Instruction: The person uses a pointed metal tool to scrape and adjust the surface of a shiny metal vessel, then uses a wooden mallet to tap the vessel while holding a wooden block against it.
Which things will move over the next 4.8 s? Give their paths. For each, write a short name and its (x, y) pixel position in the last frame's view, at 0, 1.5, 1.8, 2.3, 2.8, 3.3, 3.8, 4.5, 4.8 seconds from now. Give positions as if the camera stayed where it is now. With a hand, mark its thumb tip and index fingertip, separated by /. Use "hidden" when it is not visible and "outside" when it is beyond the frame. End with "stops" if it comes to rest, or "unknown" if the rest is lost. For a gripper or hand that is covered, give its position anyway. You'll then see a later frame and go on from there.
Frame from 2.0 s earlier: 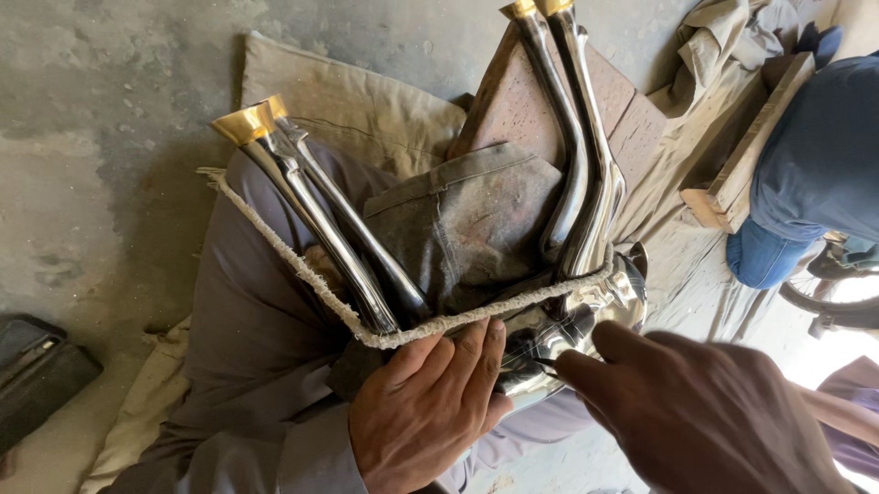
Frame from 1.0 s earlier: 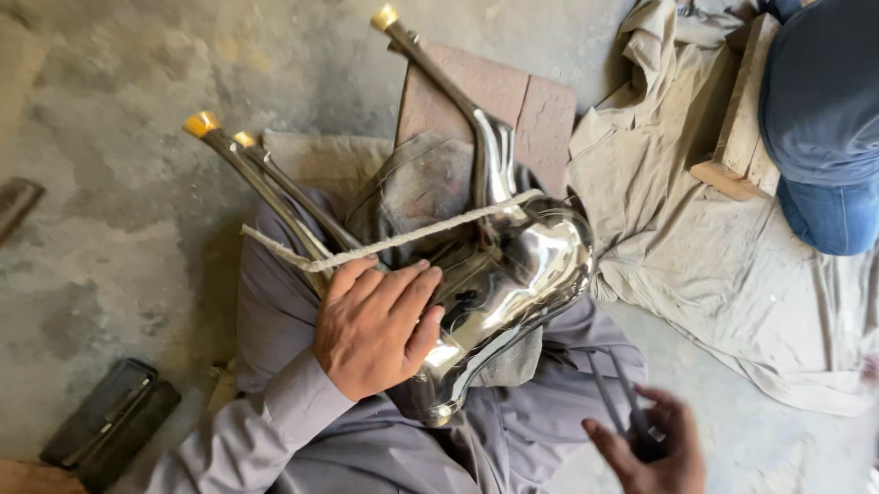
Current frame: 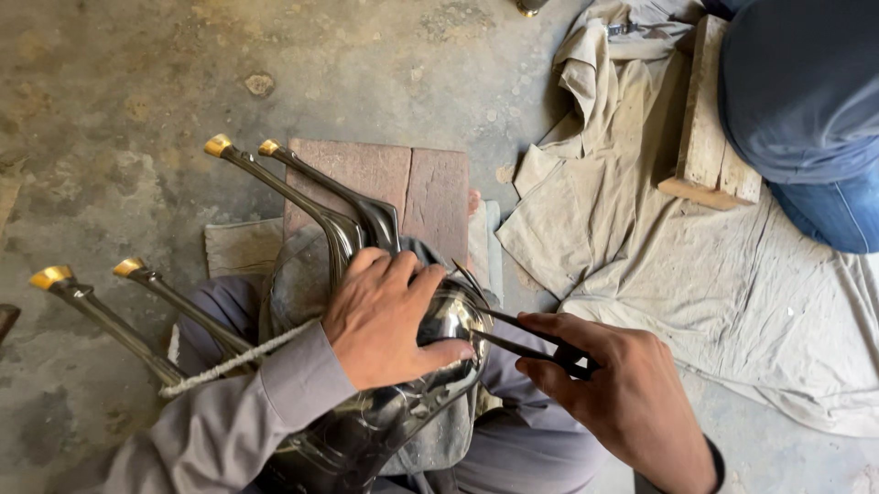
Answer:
shiny metal deer figurine with gold hooves: (364, 364) (377, 345) (378, 344) (377, 348) stops
dark pointed metal dividers: (540, 343) (496, 336) (495, 337) (492, 336) (490, 332) (496, 325) (507, 324) (478, 330) (477, 348)
left hand: (464, 355)/(436, 272) (468, 335)/(440, 280) (468, 333)/(441, 280) (467, 333)/(439, 280) (465, 331)/(438, 282) (467, 334)/(438, 282) (465, 337)/(434, 292) (449, 375)/(437, 278) (449, 375)/(434, 275)
right hand: (527, 367)/(528, 325) (499, 348)/(551, 379) (495, 351)/(553, 383) (495, 354)/(547, 378) (492, 352)/(547, 378) (488, 332)/(540, 355) (507, 346)/(518, 335) (489, 334)/(492, 326) (508, 379)/(487, 357)

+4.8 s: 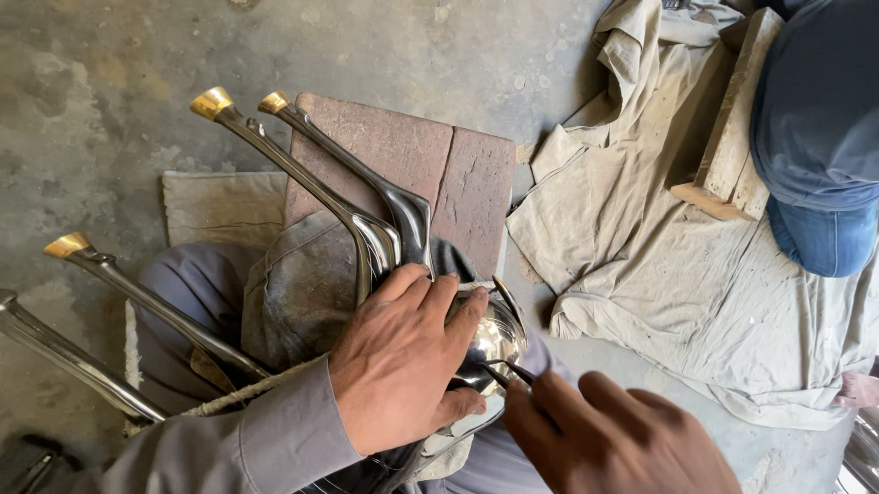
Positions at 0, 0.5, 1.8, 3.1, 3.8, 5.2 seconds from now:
dark pointed metal dividers: (512, 377) (531, 363) (513, 359) (551, 384) (538, 370) (540, 387)
left hand: (481, 408)/(471, 287) (509, 388)/(473, 292) (489, 438)/(471, 283) (514, 385)/(480, 295) (514, 404)/(478, 297) (491, 443)/(478, 294)
right hand: (548, 418)/(524, 390) (562, 405)/(535, 367) (570, 384)/(554, 392) (571, 429)/(556, 378) (569, 408)/(536, 368) (528, 457)/(515, 402)

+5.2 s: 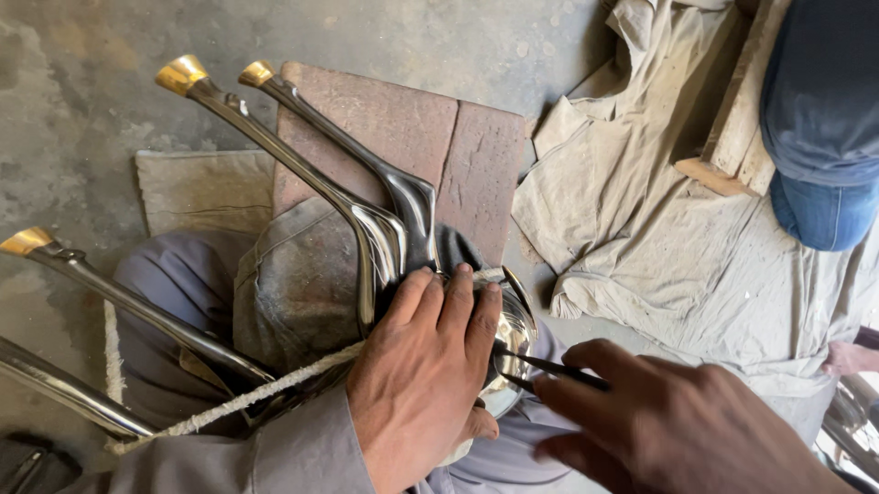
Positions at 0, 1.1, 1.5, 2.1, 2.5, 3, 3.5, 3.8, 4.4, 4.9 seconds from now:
dark pointed metal dividers: (552, 377) (512, 349) (608, 439) (540, 451) (533, 447) (526, 447) (501, 430) (513, 445) (540, 441) (535, 437)
left hand: (499, 432)/(484, 280) (471, 452)/(482, 285) (457, 448)/(476, 288) (485, 420)/(477, 296) (486, 423)/(479, 298) (472, 443)/(476, 300) (466, 458)/(479, 298) (460, 457)/(481, 300) (488, 433)/(482, 303) (491, 423)/(478, 303)
right hand: (541, 450)/(525, 393) (570, 369)/(593, 371) (579, 467)/(626, 408) (518, 473)/(549, 427) (518, 478)/(543, 426) (510, 475)/(537, 419) (519, 481)/(506, 437) (538, 476)/(509, 451) (537, 466)/(562, 408) (527, 465)/(559, 409)

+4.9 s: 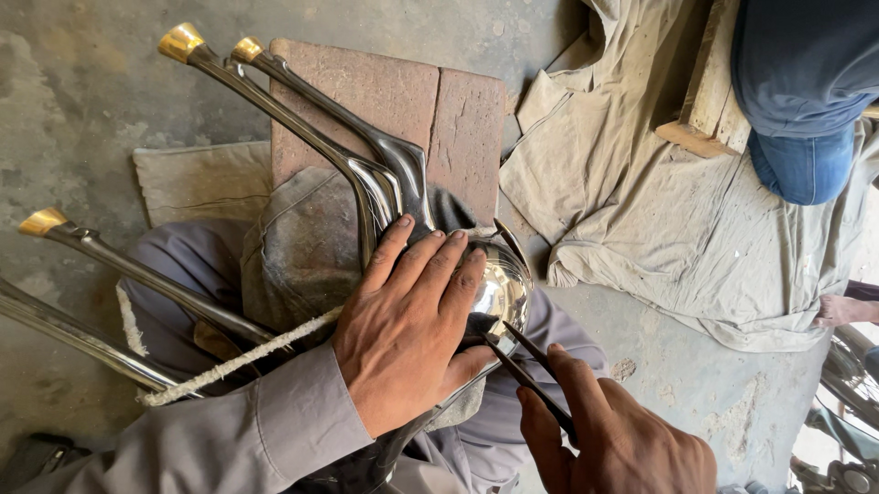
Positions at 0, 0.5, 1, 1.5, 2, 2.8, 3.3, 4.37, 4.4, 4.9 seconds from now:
dark pointed metal dividers: (536, 377) (536, 377) (539, 379) (538, 379) (541, 374) (511, 378) (534, 374) (574, 370) (576, 373) (548, 388)
left hand: (492, 361)/(471, 251) (492, 365)/(473, 253) (492, 363)/(476, 254) (494, 363)/(476, 255) (495, 362)/(478, 255) (475, 406)/(475, 252) (470, 404)/(474, 254) (452, 389)/(446, 269) stops
right hand: (530, 402)/(555, 351) (534, 405)/(558, 353) (535, 401)/(564, 359) (533, 403)/(562, 357) (537, 404)/(563, 352) (545, 404)/(508, 384) (565, 400)/(566, 399) (594, 427)/(557, 364) (589, 433)/(558, 367) (551, 372)/(549, 409)

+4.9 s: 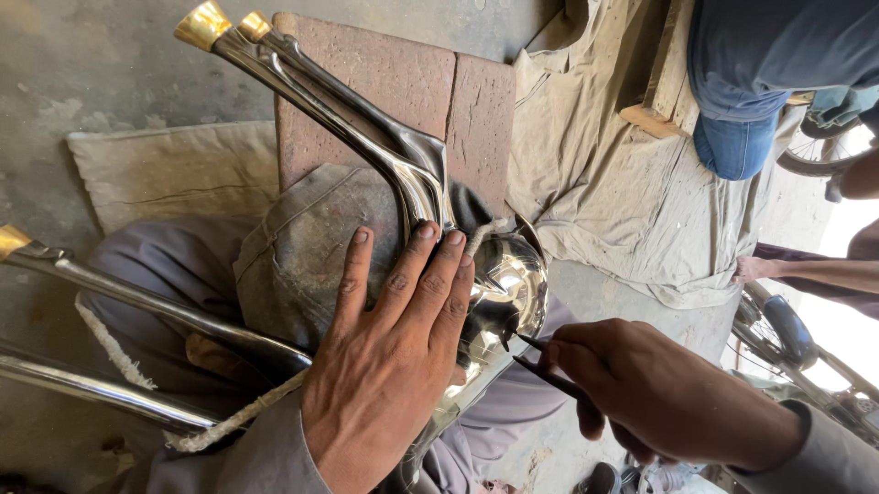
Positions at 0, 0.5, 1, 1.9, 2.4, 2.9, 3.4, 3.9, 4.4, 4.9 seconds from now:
dark pointed metal dividers: (552, 366) (571, 355) (588, 344) (525, 315) (533, 317) (529, 314) (509, 320) (497, 301) (509, 331) (519, 328)
left hand: (467, 374)/(464, 260) (460, 350)/(449, 242) (415, 262)/(439, 227) (459, 320)/(427, 257) (469, 313)/(433, 255) (472, 312)/(434, 258) (469, 310)/(437, 255) (450, 285)/(431, 221) (439, 286)/(446, 249) (439, 289)/(448, 245)
right hand: (557, 352)/(552, 385) (552, 354)/(565, 359) (604, 380)/(591, 321) (529, 345)/(515, 285) (538, 345)/(521, 290) (535, 341)/(519, 288) (530, 356)/(557, 343) (536, 345)/(561, 325) (532, 361)/(499, 336) (541, 366)/(529, 305)

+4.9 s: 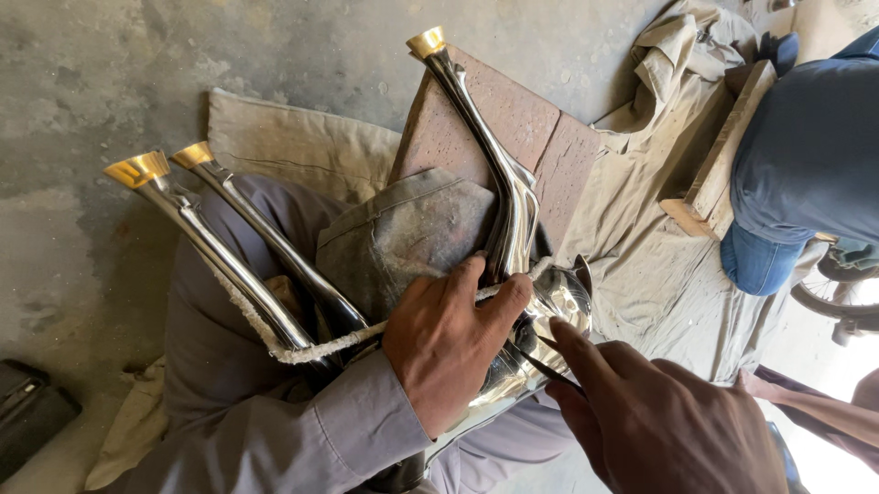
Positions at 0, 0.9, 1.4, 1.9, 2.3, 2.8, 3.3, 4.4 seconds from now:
shiny metal deer figurine with gold hooves: (474, 350) (470, 356) (476, 350) (479, 348) (478, 337) (464, 331) (479, 334) (471, 338)
dark pointed metal dividers: (554, 365) (561, 351) (566, 343) (565, 341) (629, 386) (582, 396) (615, 363) (564, 323)
left hand: (498, 308)/(519, 272) (485, 310)/(520, 276) (504, 306)/(518, 274) (484, 312)/(510, 274) (461, 290)/(481, 259) (479, 196)/(498, 185) (514, 309)/(510, 258) (526, 355)/(525, 306)
right hand: (568, 403)/(565, 348) (597, 348)/(602, 349) (612, 389)/(576, 333) (572, 379)/(577, 332) (606, 403)/(639, 361) (562, 398)/(597, 383) (613, 372)/(618, 345) (587, 345)/(595, 350)

